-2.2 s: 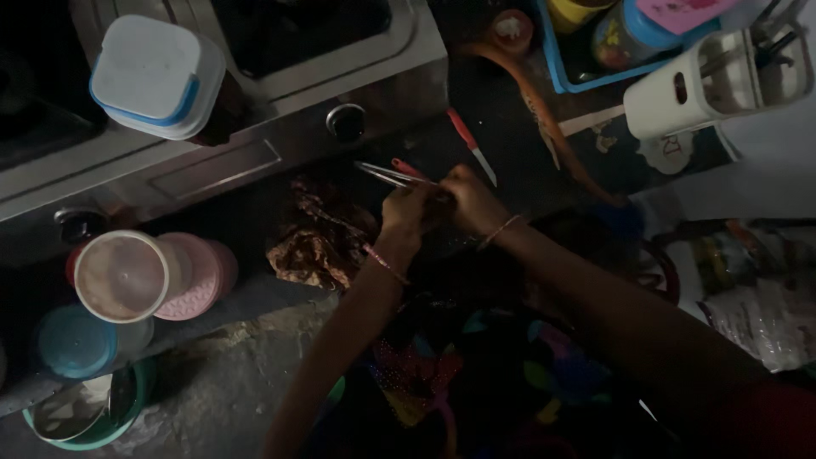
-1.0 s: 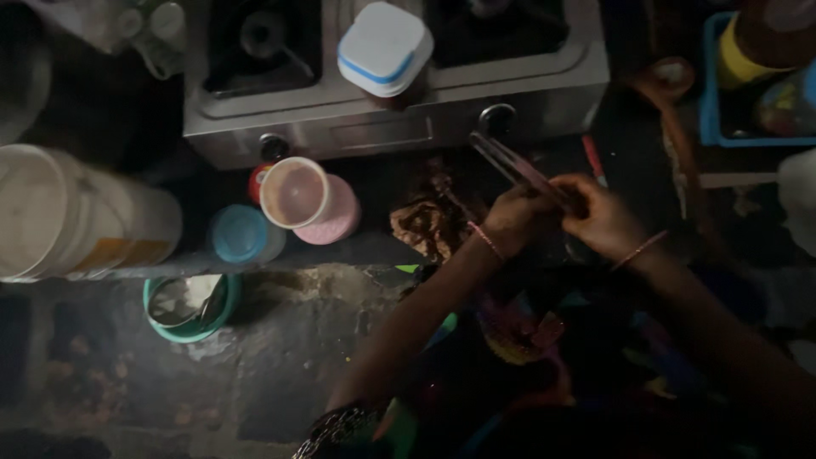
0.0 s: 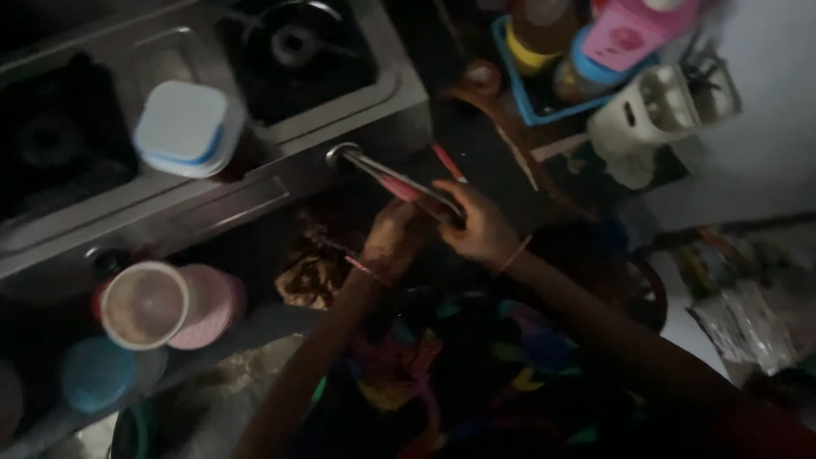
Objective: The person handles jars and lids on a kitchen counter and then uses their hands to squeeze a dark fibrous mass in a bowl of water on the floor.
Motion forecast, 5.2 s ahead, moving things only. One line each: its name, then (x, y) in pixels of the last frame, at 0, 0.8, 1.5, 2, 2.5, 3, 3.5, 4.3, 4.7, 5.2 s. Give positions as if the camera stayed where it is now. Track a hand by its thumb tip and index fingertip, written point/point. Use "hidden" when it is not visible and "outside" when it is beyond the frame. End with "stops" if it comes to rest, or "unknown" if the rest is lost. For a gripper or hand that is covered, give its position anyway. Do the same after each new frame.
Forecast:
steel pincer tongs: (402, 182) (452, 159) (430, 220) (428, 210) stops
red-handled knife: (408, 195) (391, 198) (395, 222) (395, 224) (408, 208) (477, 164) (628, 159) (739, 112) outside outside
red-handled knife: (453, 167) (453, 167) (453, 167) (461, 173) (471, 195) (483, 169) (628, 163) (735, 123) outside outside
left hand: (412, 205)/(426, 194) (400, 176)/(423, 177) (408, 219)/(417, 215) (409, 215)/(414, 206) (417, 201)/(423, 202) (493, 172)/(495, 172) (635, 191)/(640, 186) (661, 167)/(647, 164) (670, 108)/(664, 95) (785, 78)/outside
right hand: (444, 224)/(439, 183) (460, 218)/(466, 181) (445, 252)/(439, 229) (470, 205)/(468, 179) (482, 204)/(484, 191) (499, 207)/(491, 199) (648, 162)/(636, 155) outside outside outside

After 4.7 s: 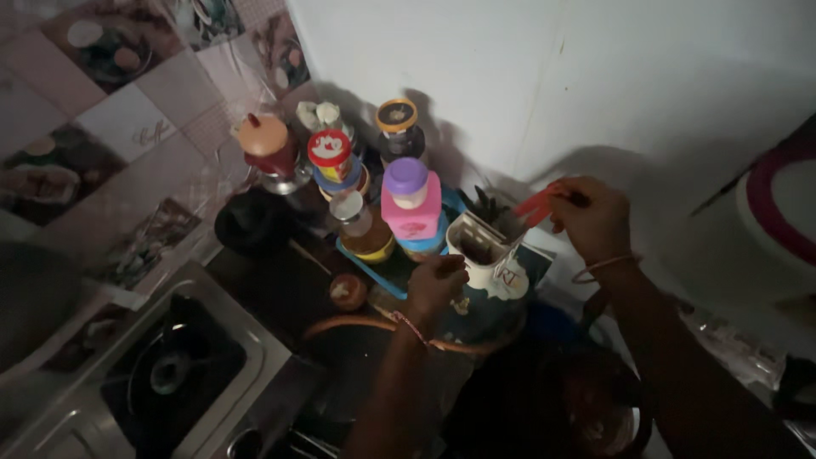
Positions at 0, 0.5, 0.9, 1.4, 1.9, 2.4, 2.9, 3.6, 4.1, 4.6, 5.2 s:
steel pincer tongs: (316, 449) (316, 449) (316, 449) (316, 449) (316, 449) (316, 449) (317, 458) (399, 427) (476, 306) (505, 179) (478, 180)
red-handled knife: (525, 222) (520, 207) (509, 211) hidden hidden hidden hidden hidden hidden hidden hidden
red-handled knife: (532, 226) (541, 194) (527, 200) (532, 209) hidden hidden hidden hidden hidden hidden hidden
left hand: (465, 275)/(462, 261) (503, 244)/(487, 192) (500, 237)/(495, 231) (515, 213)/(520, 210) (517, 206)/(512, 197) (396, 344)/(393, 335) outside (388, 399)/(400, 403) (455, 283)/(465, 302) (472, 247)/(467, 229) (483, 266)/(480, 256)
right hand: (550, 196)/(551, 188) (548, 189)/(541, 182) (534, 217)/(531, 210) (518, 226)/(520, 224) (529, 237)/(528, 235) (454, 337)/(453, 329) outside (448, 441)/(436, 418) (498, 319)/(497, 282) (532, 170)/(539, 162) (492, 186)/(491, 180)

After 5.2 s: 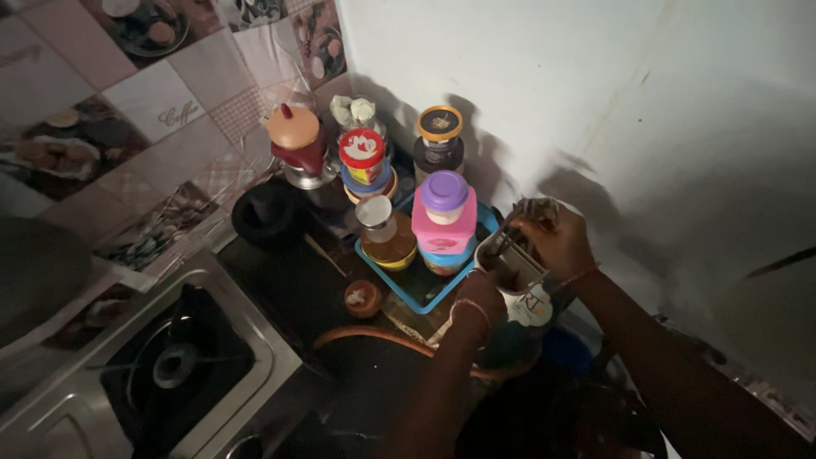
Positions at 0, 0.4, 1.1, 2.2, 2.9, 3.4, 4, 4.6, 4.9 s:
steel pincer tongs: (513, 232) (511, 249) (540, 269) (547, 266) stops
round translucent container with white rim: outside outside outside outside outside outside outside (343, 446) (331, 458)
left hand: (496, 298)/(494, 287) (495, 303)/(486, 276) (508, 305)/(490, 272) (406, 355)/(396, 339) outside outside outside outside/(320, 451) outside/(296, 457)
right hand: (520, 224)/(520, 217) (511, 248)/(514, 222) (572, 273)/(567, 255) (430, 368)/(428, 360) outside outside outside (387, 448)/(388, 432) (364, 431)/(367, 414)

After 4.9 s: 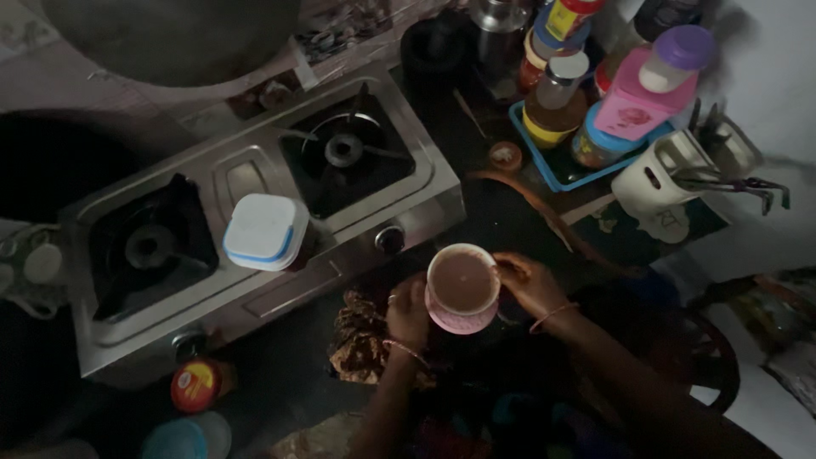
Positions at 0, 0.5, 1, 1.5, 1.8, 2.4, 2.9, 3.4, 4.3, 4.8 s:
round translucent container with white rim: (463, 280) (459, 298) (439, 307) (460, 303) (414, 305) (318, 353) (315, 364) (309, 355) (322, 341) (300, 347)
round pink lidded container: (463, 316) hidden hidden hidden (455, 298) stops
dark patterned cloth: (361, 344) (381, 341) (347, 329) (407, 352) stops
brown wiping rag: hidden hidden (403, 367) (422, 386) (415, 393) (375, 369) (330, 370) (286, 409) (307, 419) (333, 387)
left hand: (418, 284)/(423, 275) (377, 321)/(350, 294) (395, 364)/(396, 351) (442, 309)/(427, 305) (390, 305)/(387, 287) (265, 339)/(318, 321) (270, 345)/(306, 311) (293, 380)/(304, 330) (274, 336)/(313, 322) (263, 360)/(298, 331)
right hand: (494, 270)/(494, 260) (487, 290)/(488, 275) (396, 378)/(391, 356) (441, 396)/(435, 398) (442, 400)/(440, 396) (371, 370)/(368, 342) (331, 362)/(338, 336) (299, 427)/(259, 399) (328, 412)/(304, 407) (337, 387)/(318, 376)

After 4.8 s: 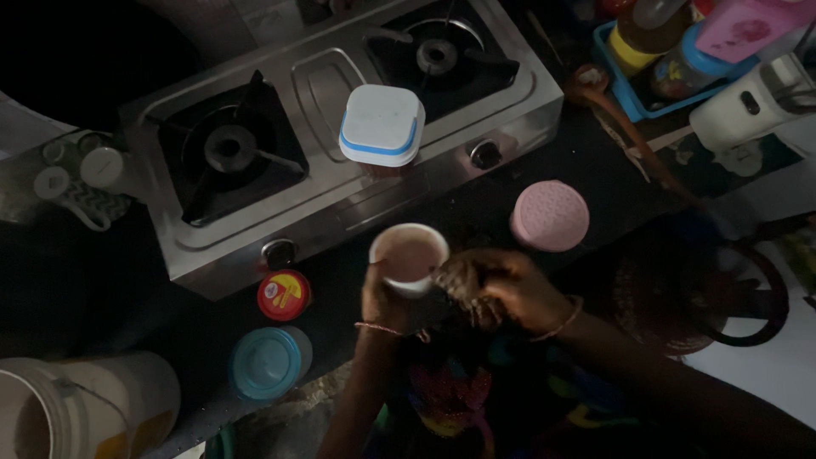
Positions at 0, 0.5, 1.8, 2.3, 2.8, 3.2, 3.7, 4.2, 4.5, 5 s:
round translucent container with white rim: (409, 258) (378, 274) (371, 271) stops
round pink lidded container: (551, 217) (551, 217) (563, 208) (568, 203) (556, 208) (551, 210) (554, 212) (546, 215) (549, 212) (555, 212)
brown wiping rag: (469, 286) (572, 257) (590, 228) (580, 235) (583, 219) (583, 201) (573, 194) (556, 195) (560, 203) (596, 233)
left hand: (378, 267)/(395, 247) (358, 278)/(340, 274) (556, 252)/(531, 188) (540, 263)/(537, 185) (555, 245)/(527, 184) (566, 246)/(513, 189) (575, 239)/(519, 189) (573, 243)/(512, 196) (562, 246)/(509, 194) (573, 251)/(500, 201)
right hand: (473, 286)/(451, 275) (587, 246)/(575, 221) (562, 212)/(564, 187) (558, 233)/(551, 209) (577, 191)/(576, 202) (563, 204)/(554, 184) (566, 202)/(559, 176) (556, 207)/(545, 182) (554, 217)/(534, 199) (593, 251)/(574, 254)

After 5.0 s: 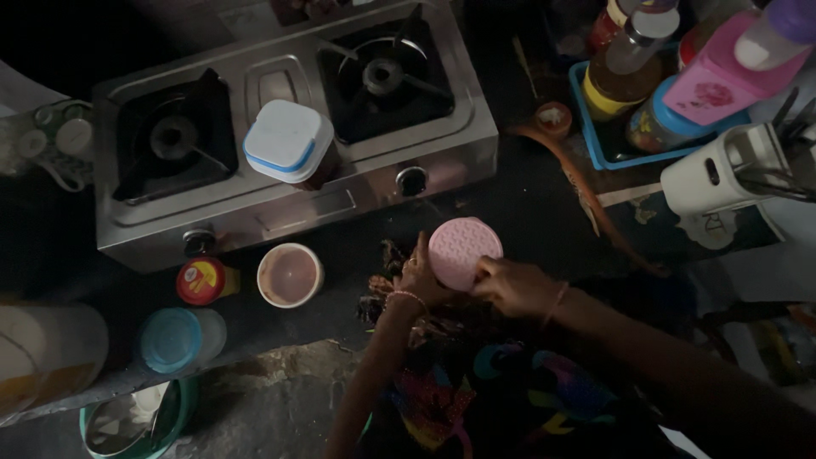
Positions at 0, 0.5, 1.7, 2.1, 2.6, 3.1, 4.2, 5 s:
round translucent container with white rim: (291, 275) (291, 275) (291, 275) (291, 275) (291, 275) (291, 275) (291, 275) (353, 276)
round pink lidded container: (464, 252) (456, 245) (461, 239) (463, 242) (572, 238) (681, 197) (640, 205) (640, 205)
brown wiping rag: (482, 283) (462, 241) (479, 297) (503, 290) (510, 281) (517, 272) stops
left hand: (468, 294)/(416, 231) (471, 281)/(428, 223) (459, 289)/(464, 216) (479, 270)/(474, 204) (588, 269)/(590, 194) (682, 247)/(653, 179) (370, 255)/(364, 237) (327, 273)/(328, 257)
right hand: (486, 299)/(468, 298) (459, 244)/(451, 232) (482, 286)/(478, 269) (522, 270)/(526, 253) (562, 270)/(573, 248) (664, 244)/(687, 216) (435, 261)/(431, 245) (377, 293)/(384, 271)

